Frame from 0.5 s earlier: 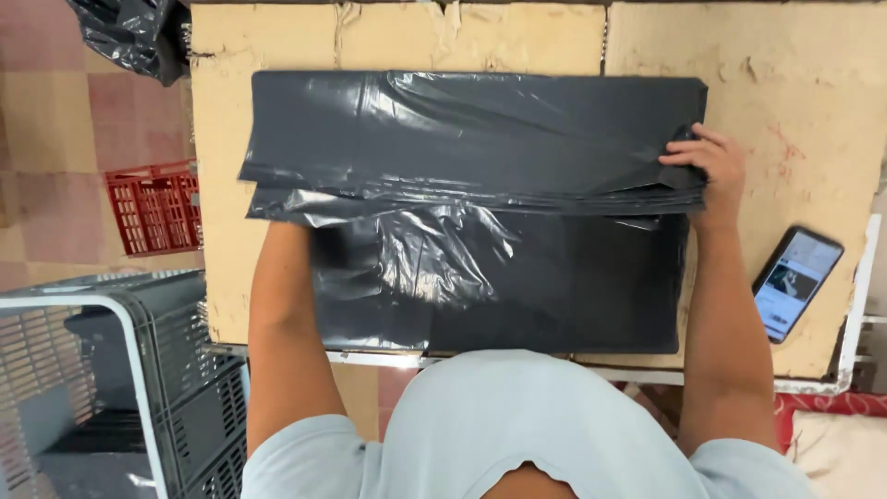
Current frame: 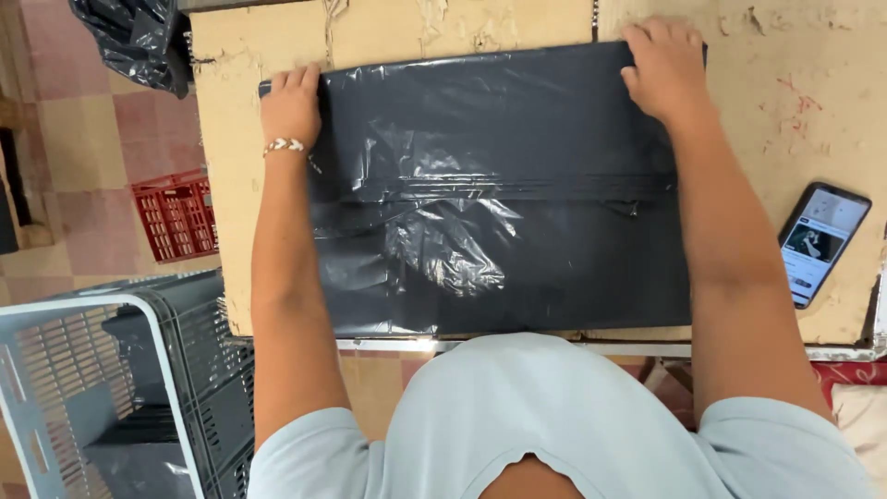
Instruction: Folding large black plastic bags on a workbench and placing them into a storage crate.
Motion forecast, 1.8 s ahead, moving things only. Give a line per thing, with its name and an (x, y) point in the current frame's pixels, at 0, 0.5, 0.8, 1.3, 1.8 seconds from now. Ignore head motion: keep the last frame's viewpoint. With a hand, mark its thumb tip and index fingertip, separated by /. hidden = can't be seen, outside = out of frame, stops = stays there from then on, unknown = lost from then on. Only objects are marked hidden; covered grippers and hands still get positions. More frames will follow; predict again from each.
stack of black plastic bags: (488, 194) (481, 190) (480, 243) (473, 247) (480, 238)
left hand: (304, 97)/(314, 67) (253, 121)/(239, 118) (294, 291)/(295, 283) (411, 317)/(389, 281) (369, 263)/(316, 243)
right hand: (624, 67)/(626, 29) (691, 61)/(696, 59) (673, 260)/(666, 262) (532, 302)/(542, 268) (579, 232)/(627, 197)

